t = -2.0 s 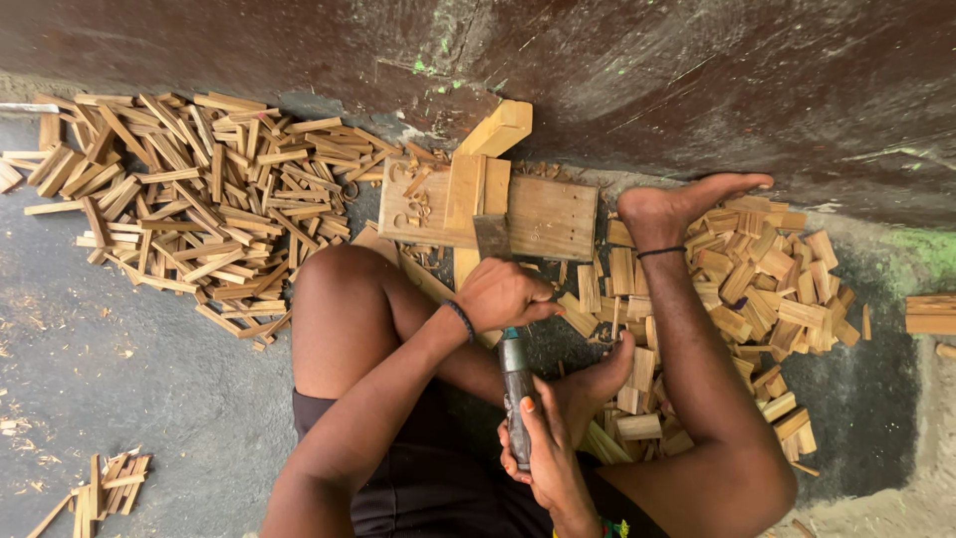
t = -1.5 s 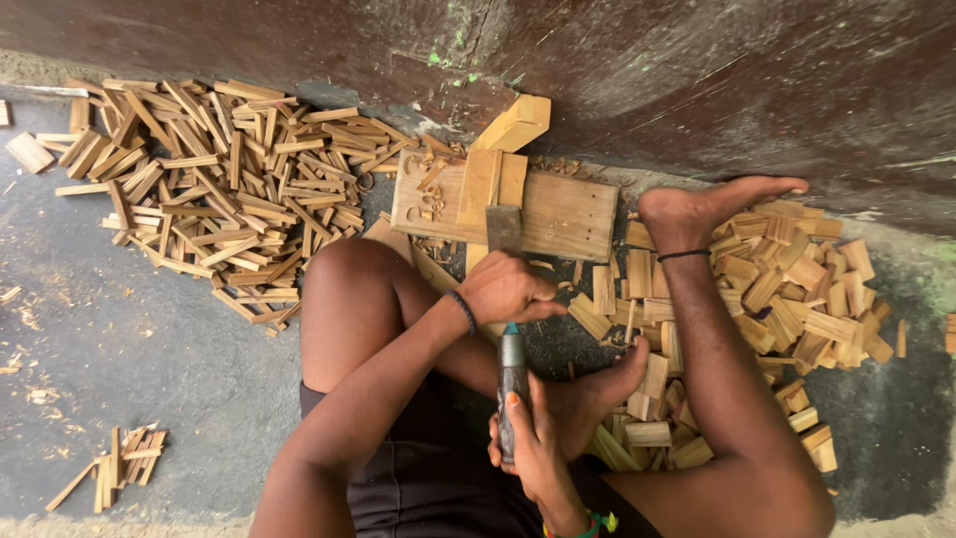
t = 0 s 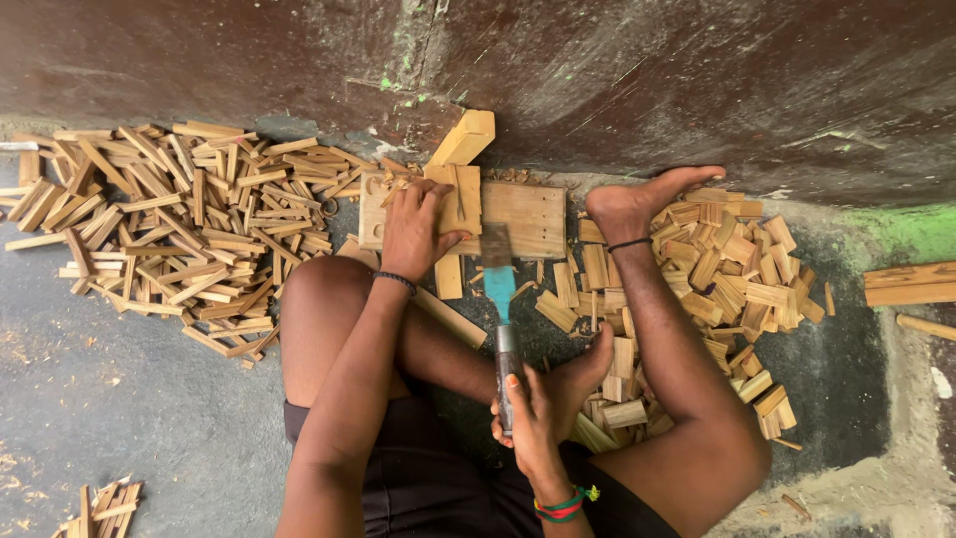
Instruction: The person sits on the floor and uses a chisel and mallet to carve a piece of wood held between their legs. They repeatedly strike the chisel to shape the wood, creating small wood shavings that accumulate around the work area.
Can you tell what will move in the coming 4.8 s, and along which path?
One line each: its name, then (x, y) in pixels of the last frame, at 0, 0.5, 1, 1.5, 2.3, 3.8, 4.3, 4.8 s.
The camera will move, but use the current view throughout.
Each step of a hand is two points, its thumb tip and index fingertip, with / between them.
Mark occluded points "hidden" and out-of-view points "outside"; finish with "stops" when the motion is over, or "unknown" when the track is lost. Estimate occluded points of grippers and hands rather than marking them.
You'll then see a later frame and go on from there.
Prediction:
wide chisel with teal blade and dark handle: (503, 327) (509, 333) (514, 330) (513, 330) (502, 340) (481, 289) (474, 277) (518, 315)
small thin wooden strip: (454, 194) (451, 193) (433, 193) (433, 189) (458, 182) stops
left hand: (463, 236)/(448, 185) (457, 224)/(442, 187) (457, 226)/(439, 180) (458, 225)/(439, 177) (550, 324)/(533, 296) (533, 253)/(502, 247) (529, 248)/(504, 236) (572, 297)/(544, 290)
right hand: (512, 379)/(510, 364) (516, 383)/(518, 365) (525, 388)/(523, 367) (522, 392)/(536, 355) (529, 395)/(528, 361) (488, 351)/(503, 314) (485, 325)/(492, 291) (542, 369)/(541, 334)

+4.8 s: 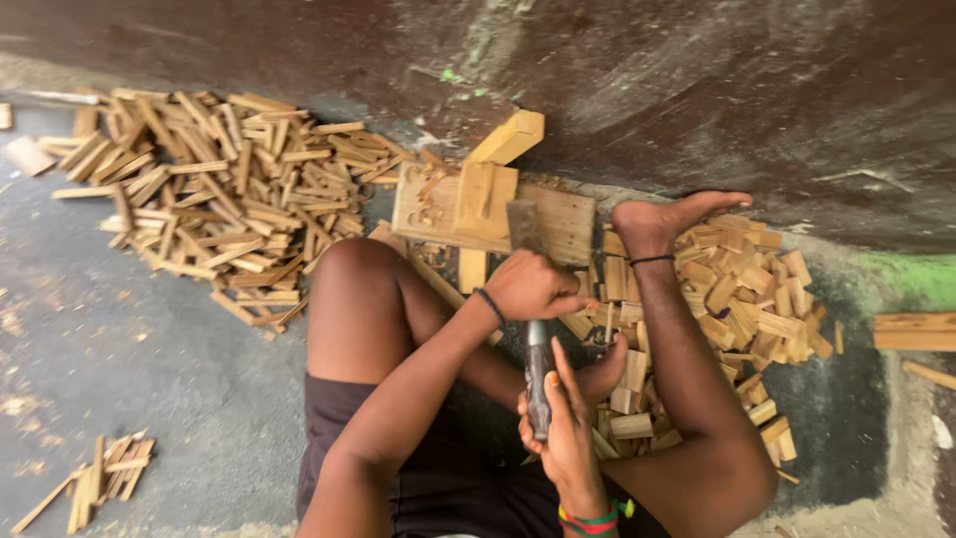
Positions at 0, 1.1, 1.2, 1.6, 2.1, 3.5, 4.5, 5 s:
wide chisel with teal blade and dark handle: (535, 320) (516, 333) (512, 331) (510, 332) (503, 327) (505, 292) (550, 315) (585, 344)
left hand: (591, 306)/(563, 298) (567, 303)/(531, 306) (566, 301)/(530, 306) (562, 304)/(529, 305) (554, 305)/(526, 303) (558, 278)/(529, 276) (608, 298)/(591, 289) (513, 225)/(490, 185)
right hand: (555, 375)/(555, 341) (536, 385)/(534, 348) (531, 384)/(531, 349) (520, 389)/(526, 349) (505, 387)/(517, 348) (507, 345)/(519, 312) (564, 371)/(564, 336) (588, 392)/(594, 366)

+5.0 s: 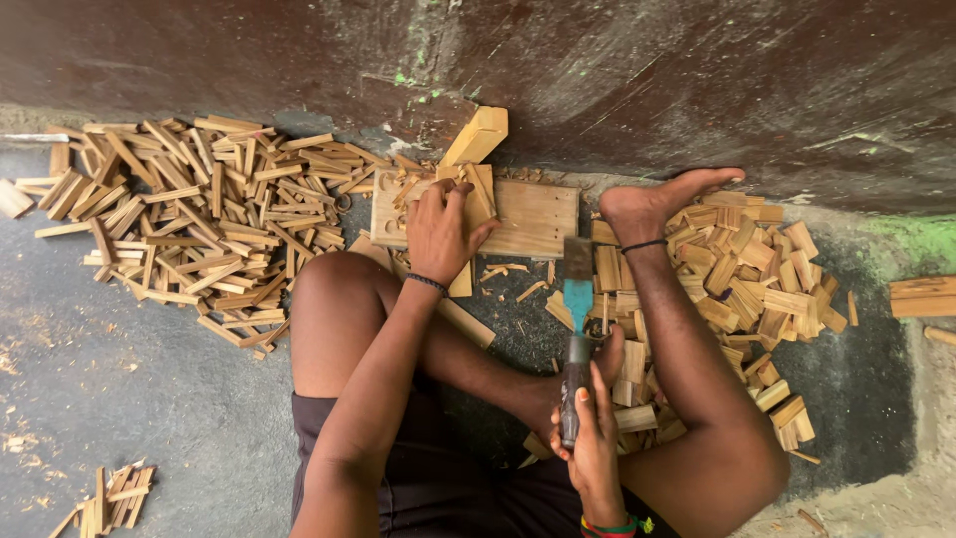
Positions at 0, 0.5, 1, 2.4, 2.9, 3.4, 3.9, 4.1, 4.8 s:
wide chisel with teal blade and dark handle: (578, 339) (562, 336) (546, 330) (497, 299) (502, 296) (481, 266) (519, 282) (544, 296) (538, 305)
left hand: (494, 224)/(466, 184) (481, 225)/(455, 190) (477, 229)/(452, 186) (536, 268)/(516, 265) (539, 267)/(515, 264) (522, 239)/(511, 233) (470, 232)/(458, 206) (479, 230)/(462, 192) (473, 221)/(455, 200)
right hand: (583, 388)/(589, 361) (569, 388)/(576, 359) (557, 385)/(565, 353) (511, 353)/(515, 320) (512, 354)/(519, 321) (472, 314)/(495, 280) (520, 336)/(528, 309) (538, 344)/(548, 320) (516, 362)/(542, 329)

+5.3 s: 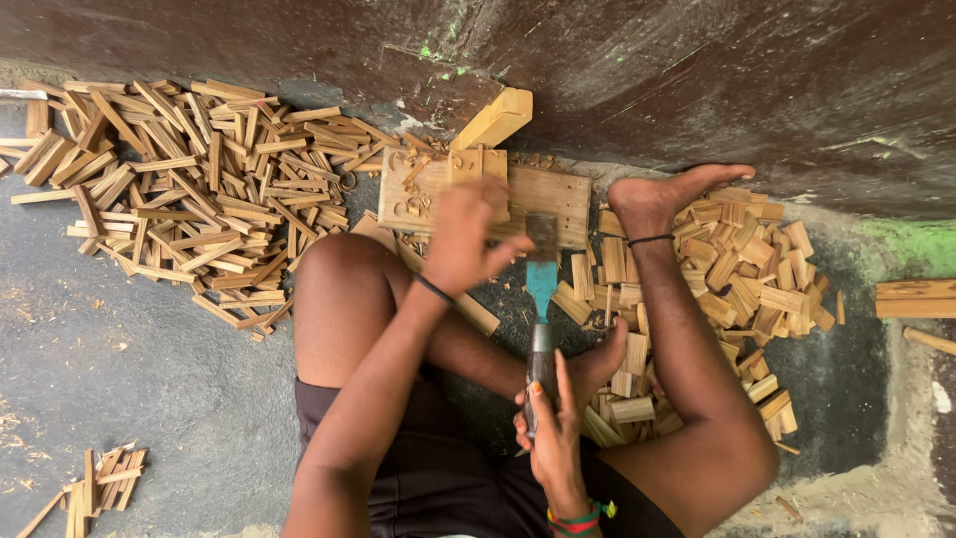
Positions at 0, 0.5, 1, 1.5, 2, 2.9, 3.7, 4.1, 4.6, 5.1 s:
wide chisel with teal blade and dark handle: (542, 326) (513, 325) (507, 319) (507, 315) (495, 277) (531, 299) (515, 325) (509, 321) (504, 311) (496, 292)
left hand: (529, 243)/(507, 194) (553, 294)/(533, 295) (550, 291)/(523, 287) (552, 285)/(525, 280) (542, 258)/(509, 253) (581, 283)/(564, 274) (563, 294)/(549, 289) (557, 292)/(528, 293) (551, 281)/(518, 280) (549, 266)/(512, 268)
right hand: (534, 387)/(562, 355) (525, 388)/(535, 351) (530, 377)/(530, 345) (515, 378)/(529, 338) (496, 337)/(508, 304) (542, 360)/(546, 324) (531, 385)/(536, 348) (518, 380)/(528, 346) (508, 370)/(519, 334) (497, 354)/(510, 318)

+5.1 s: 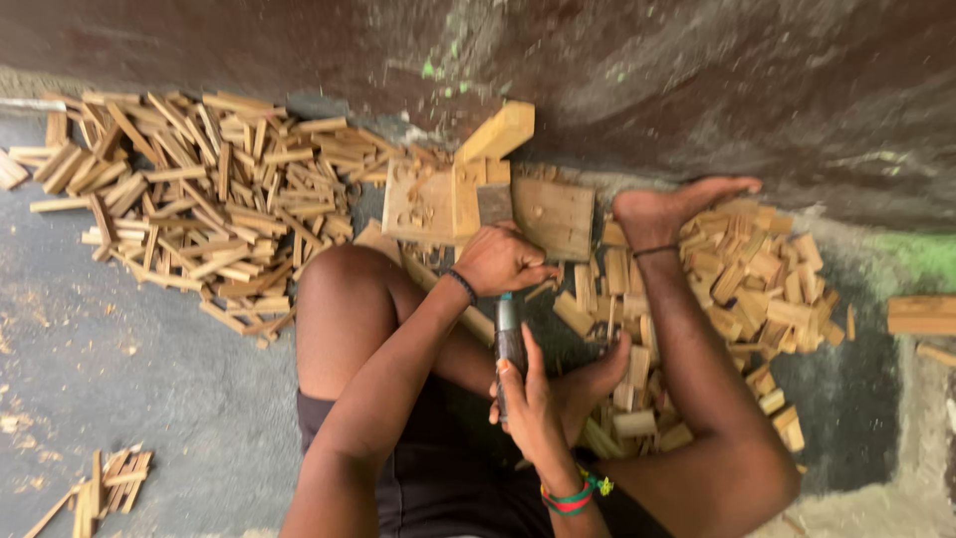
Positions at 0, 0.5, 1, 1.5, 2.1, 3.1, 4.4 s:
wide chisel with teal blade and dark handle: (505, 305) (490, 275) (510, 283) (508, 325) (501, 272) (542, 315) (539, 323)
left hand: (559, 280)/(521, 281) (550, 245)/(525, 244) (567, 259)/(545, 250) (564, 301)/(536, 297) (554, 231)/(520, 234) (485, 232)/(468, 171) (490, 218)/(463, 169)
right hand: (504, 368)/(518, 331) (482, 329)/(505, 294) (513, 336)/(517, 304) (508, 381)/(520, 348) (497, 329)/(510, 301) (535, 364)/(541, 345) (533, 380)/(544, 353)

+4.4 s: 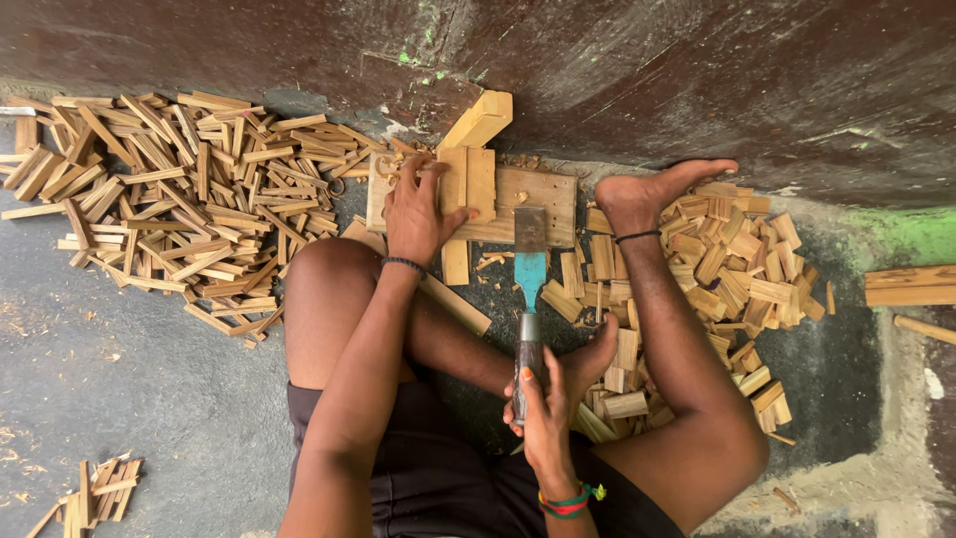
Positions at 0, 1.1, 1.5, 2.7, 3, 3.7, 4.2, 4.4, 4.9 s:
wide chisel with teal blade and dark handle: (529, 315) (493, 319) (491, 305) (523, 283) (505, 317) (495, 302) (490, 289) (482, 265) (501, 263)
left hand: (474, 216)/(444, 169) (542, 280)/(508, 282) (539, 264)/(505, 264) (564, 275)/(546, 262) (551, 302)/(524, 296) (545, 276)/(513, 275) (539, 257)/(513, 262) (533, 243)/(516, 247) (516, 251)/(501, 245)
right hand: (526, 371)/(536, 346) (501, 379)/(505, 357) (495, 358)/(498, 341) (525, 332)/(517, 314) (518, 371)/(512, 351) (498, 353)/(498, 337) (491, 339)/(491, 327) (479, 316)/(480, 311) (511, 304)/(500, 304)

